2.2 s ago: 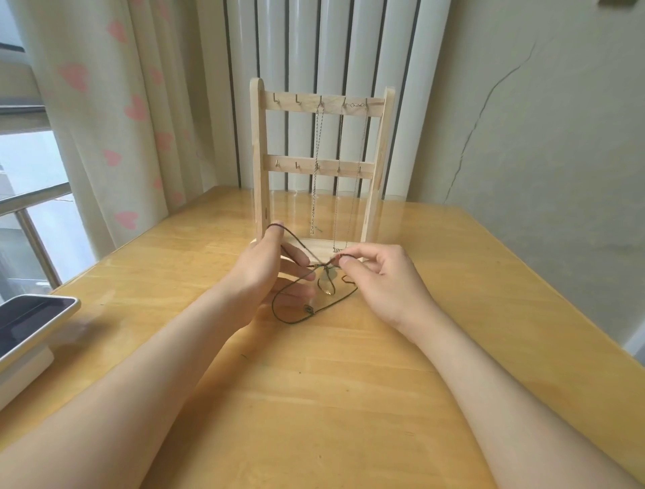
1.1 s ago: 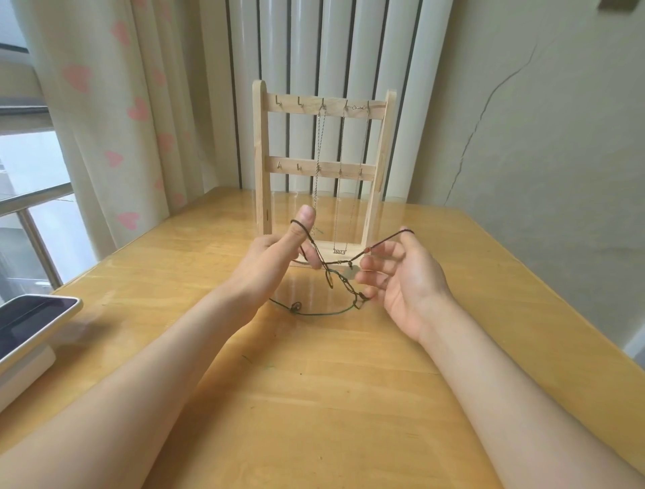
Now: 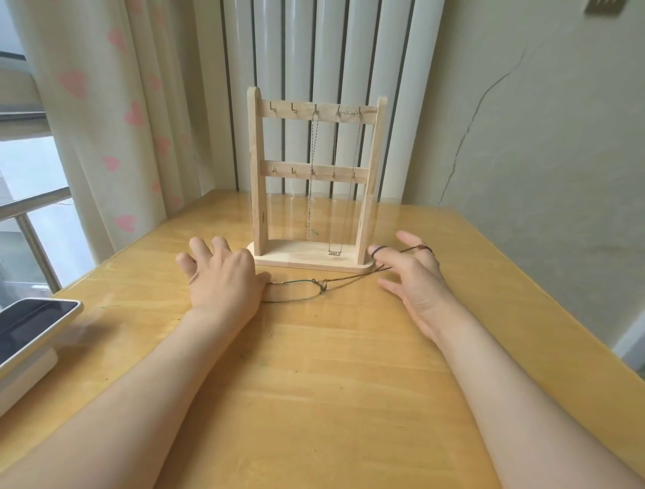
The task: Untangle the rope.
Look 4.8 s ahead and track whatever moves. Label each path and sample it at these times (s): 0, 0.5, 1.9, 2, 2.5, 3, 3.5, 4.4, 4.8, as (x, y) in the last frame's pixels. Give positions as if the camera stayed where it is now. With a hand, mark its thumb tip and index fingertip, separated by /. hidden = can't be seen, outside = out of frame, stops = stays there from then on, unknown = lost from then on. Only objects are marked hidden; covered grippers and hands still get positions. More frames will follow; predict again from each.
black cord necklace with pale jade pendant: (358, 276) (355, 289) (348, 284) (344, 282) (327, 265) (329, 267) (324, 269) (323, 278) (321, 278)
green cord necklace with gold clasp: (292, 292) (232, 298) (310, 304) (310, 304) (307, 303) (317, 309) (322, 320) (315, 310) (315, 311)
left hand: (265, 270)/(242, 277) (343, 292)/(318, 296) (327, 258)/(330, 266) (323, 254)/(327, 267) (321, 252)/(331, 258) (304, 255)/(311, 252) (303, 244)/(305, 252) (302, 256)/(312, 268) (311, 256)/(313, 263)
right hand: (367, 245)/(380, 247) (360, 272)/(377, 278) (392, 278)/(380, 273) (396, 282)/(390, 266) (316, 283)/(324, 276) (344, 262)/(324, 266) (341, 265)/(335, 266) (331, 267)/(329, 259) (328, 270)/(327, 261)

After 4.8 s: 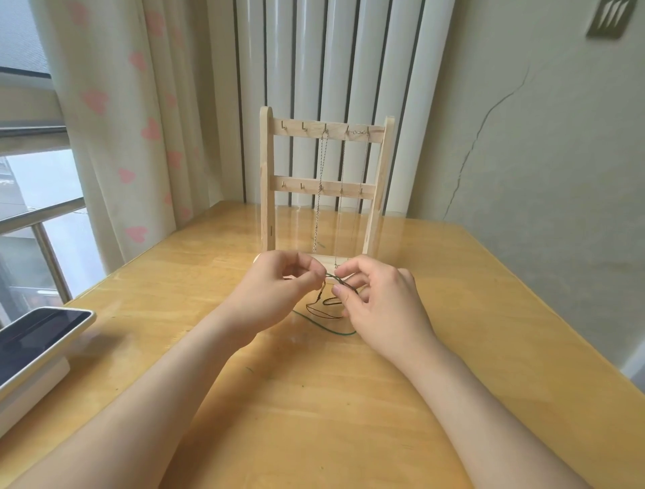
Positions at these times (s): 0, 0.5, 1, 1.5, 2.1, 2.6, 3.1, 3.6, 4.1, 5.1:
black cord necklace with pale jade pendant: (329, 292) (331, 294) (336, 302) (337, 305) (334, 306) (340, 303) (338, 309) (346, 299) (336, 297) (340, 298)
green cord necklace with gold clasp: (322, 326) (323, 326) (323, 325) (323, 325) (323, 325) (326, 322) (322, 321) (322, 303) (313, 314) (314, 313)
left hand: (319, 271)/(321, 278) (318, 272)/(320, 275) (322, 276)/(323, 273) (327, 279)/(325, 269) (326, 282)/(328, 268) (322, 276)/(326, 267) (338, 280)/(330, 270) (325, 275)/(326, 265) (322, 261)/(325, 250) (313, 278)/(336, 246)
right hand: (336, 285)/(335, 276) (342, 281)/(340, 275) (343, 277)/(341, 281) (340, 283)/(335, 288) (336, 287)/(332, 292) (347, 283)/(342, 288) (344, 284)/(338, 291) (368, 271)/(357, 281) (346, 289)/(351, 275) (360, 285)/(357, 285)

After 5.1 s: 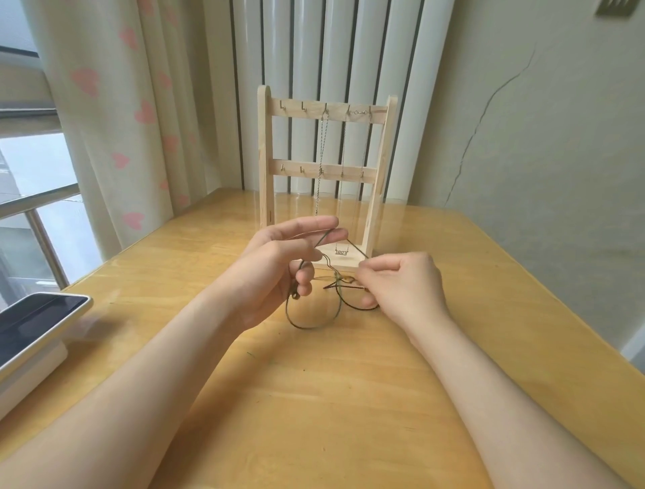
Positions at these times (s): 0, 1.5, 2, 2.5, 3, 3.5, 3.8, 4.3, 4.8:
black cord necklace with pale jade pendant: (341, 282) (338, 282) (355, 274) (353, 291) (395, 287) (334, 302) (329, 293) (339, 295) (336, 300)
green cord necklace with gold clasp: (314, 297) (318, 307) (329, 297) (328, 292) (304, 295) (319, 282) (314, 286) (331, 307) (323, 305)
left hand: (313, 262)/(337, 229) (298, 262)/(320, 236) (275, 283)/(289, 259) (264, 266)/(289, 250) (294, 268)/(312, 239) (272, 264)/(295, 239) (268, 287)/(298, 265) (277, 284)/(288, 290) (281, 287)/(272, 286)
right hand: (361, 269)/(358, 270) (358, 266)/(345, 270) (457, 232)/(442, 233) (418, 280)/(398, 263) (316, 320)/(303, 286) (334, 282)/(336, 296) (342, 282)/(341, 299) (381, 297)/(361, 300) (382, 312)/(385, 323)

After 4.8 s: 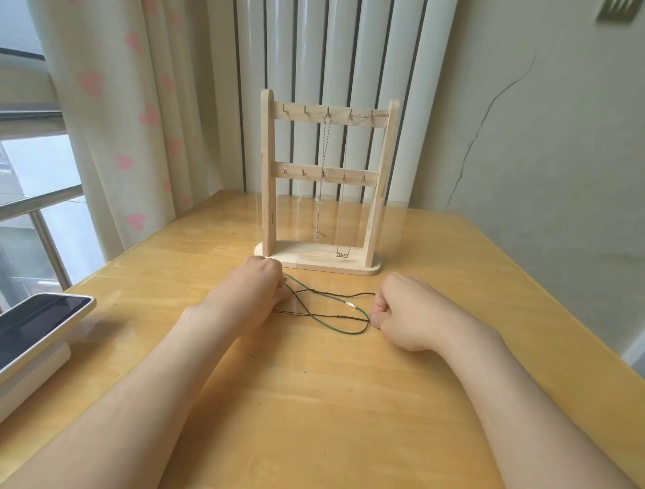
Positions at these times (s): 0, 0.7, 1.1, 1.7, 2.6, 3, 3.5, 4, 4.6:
black cord necklace with pale jade pendant: (338, 302) (335, 300) (332, 302) (325, 299) (333, 304) (326, 305) (327, 306) (328, 305) (336, 298)
green cord necklace with gold clasp: (324, 308) (326, 311) (322, 322) (319, 321) (327, 326) (324, 326) (324, 326) (323, 326) (323, 317)
left hand: (282, 290)/(274, 288) (295, 262)/(289, 270) (292, 263)/(315, 254) (317, 274)/(328, 256) (331, 271)/(334, 270) (327, 277)/(328, 284) (327, 281)/(330, 289) (330, 271)/(329, 281) (306, 259)/(305, 273)
right hand: (383, 315)/(386, 326) (355, 299)/(371, 312) (359, 296)/(357, 307) (330, 273)/(327, 262) (343, 269)/(339, 271) (340, 274)/(340, 276) (340, 275)/(343, 280) (341, 271)/(339, 273) (366, 253)/(363, 260)

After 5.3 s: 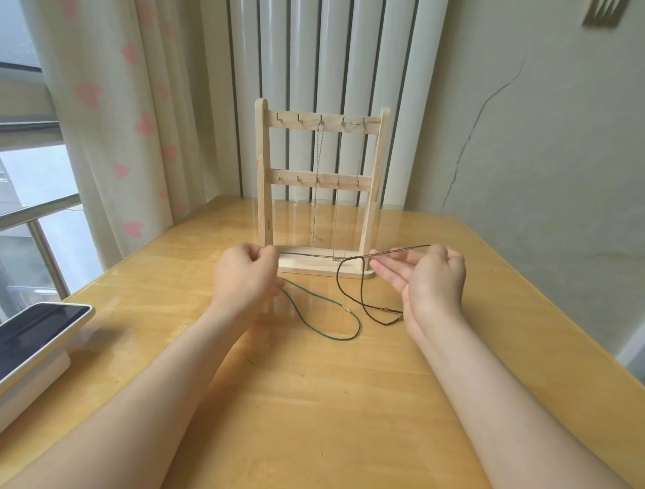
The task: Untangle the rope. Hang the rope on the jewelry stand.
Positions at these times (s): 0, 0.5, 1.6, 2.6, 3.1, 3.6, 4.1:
black cord necklace with pale jade pendant: (363, 282) (334, 296) (344, 259) (290, 177) (291, 185) (298, 163) (296, 174)
left hand: (265, 253)/(271, 264) (278, 257)/(295, 255) (324, 254)/(325, 273) (277, 88)/(280, 98) (284, 126)/(289, 128) (283, 150)/(284, 153) (257, 287)/(280, 276)
right hand: (436, 255)/(423, 248) (350, 286)/(328, 269) (364, 254)/(351, 251) (313, 92)/(307, 102) (302, 129)/(294, 128) (314, 179)/(296, 169) (325, 280)/(322, 288)

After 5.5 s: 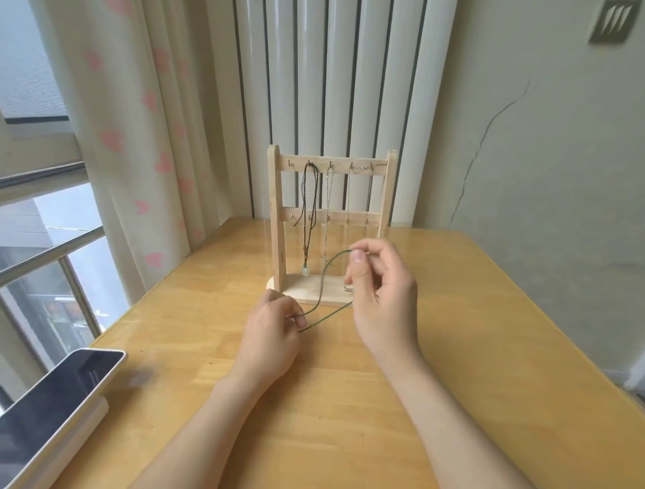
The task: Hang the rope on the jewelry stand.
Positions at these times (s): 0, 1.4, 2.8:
green cord necklace with gold clasp: (322, 295) (280, 232) (289, 233)
left hand: (281, 328)/(302, 327) (266, 146)/(269, 157) (284, 186)/(281, 192)
right hand: (362, 252)/(355, 254) (305, 141)/(306, 157) (304, 184)/(307, 183)

